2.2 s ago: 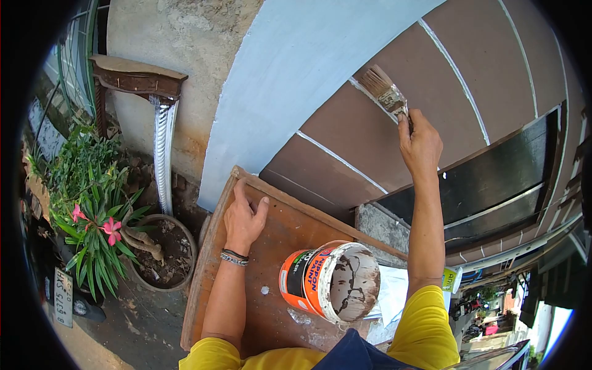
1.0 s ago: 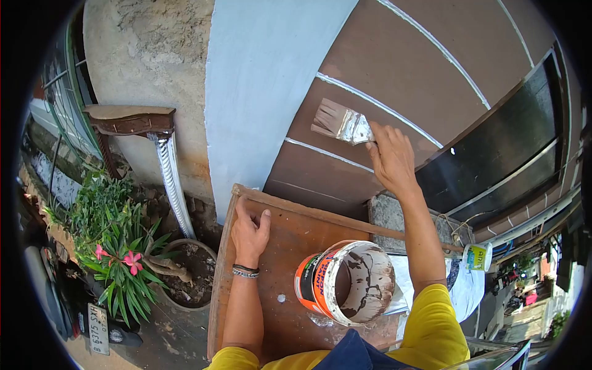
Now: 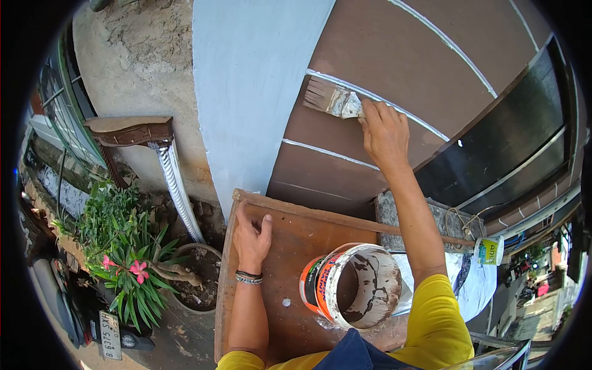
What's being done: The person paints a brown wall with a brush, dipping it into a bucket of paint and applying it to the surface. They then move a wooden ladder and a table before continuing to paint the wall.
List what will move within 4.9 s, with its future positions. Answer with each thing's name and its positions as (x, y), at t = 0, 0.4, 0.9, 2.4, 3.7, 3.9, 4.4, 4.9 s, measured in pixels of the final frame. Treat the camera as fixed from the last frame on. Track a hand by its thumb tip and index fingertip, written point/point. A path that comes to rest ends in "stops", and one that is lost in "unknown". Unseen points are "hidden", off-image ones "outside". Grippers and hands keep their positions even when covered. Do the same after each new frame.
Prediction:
flat paintbrush: (342, 103) (340, 103) (340, 105) (340, 110) (342, 109) (343, 110) (346, 111) (350, 113)
right hand: (364, 121)/(364, 101) (361, 122)/(363, 103) (361, 123)/(363, 106) (358, 132)/(363, 113) (359, 130)/(364, 113) (360, 131)/(365, 114) (363, 132)/(368, 116) (366, 133)/(371, 118)

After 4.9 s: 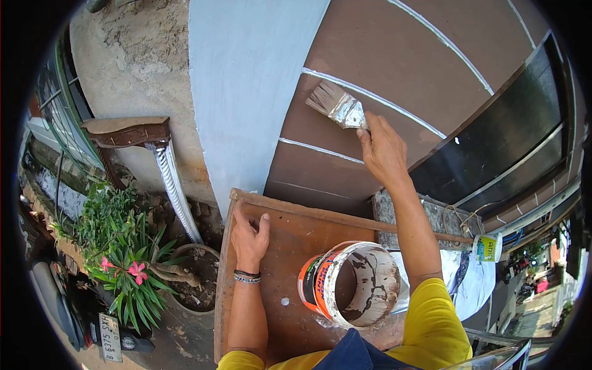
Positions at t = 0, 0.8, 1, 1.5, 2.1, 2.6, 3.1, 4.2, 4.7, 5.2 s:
flat paintbrush: (346, 111) (375, 134) (413, 173) (450, 289) (422, 319) (415, 309) (430, 234) (360, 116) (355, 110) (377, 100)
left hand: (264, 217)/(241, 199) (263, 214)/(240, 198) (264, 214)/(241, 198) (265, 214)/(246, 202) (275, 238)/(264, 219) (275, 239)/(263, 220) (277, 240)/(265, 219) stops
right hand: (362, 131)/(367, 116) (387, 154)/(393, 137) (418, 192)/(422, 177) (447, 304)/(433, 292) (413, 335)/(404, 325) (412, 325)/(401, 316) (435, 253)/(444, 238) (380, 134)/(381, 119) (375, 131)/(378, 115) (393, 119)/(379, 124)

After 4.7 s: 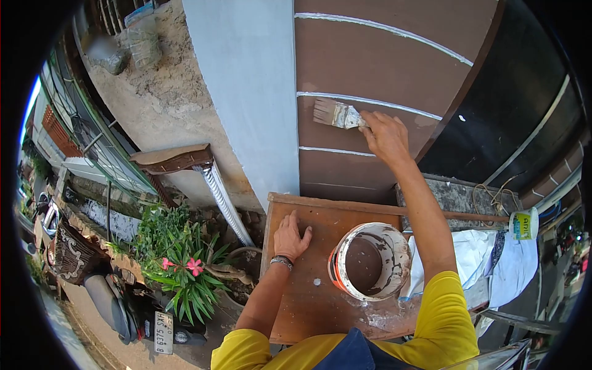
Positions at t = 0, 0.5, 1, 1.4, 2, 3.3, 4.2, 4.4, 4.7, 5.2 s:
flat paintbrush: (344, 116) (356, 104) (340, 92) (335, 89) (332, 88) (333, 88) (401, 147) (382, 139) (375, 129) (355, 120)
right hand: (364, 129)/(364, 115) (369, 117)/(364, 123) (355, 97)/(362, 107) (351, 91)/(360, 102) (350, 91)/(359, 98) (350, 94)/(359, 105) (416, 165)/(419, 152) (399, 154)/(402, 143) (393, 143)/(395, 133) (374, 133)/(376, 123)

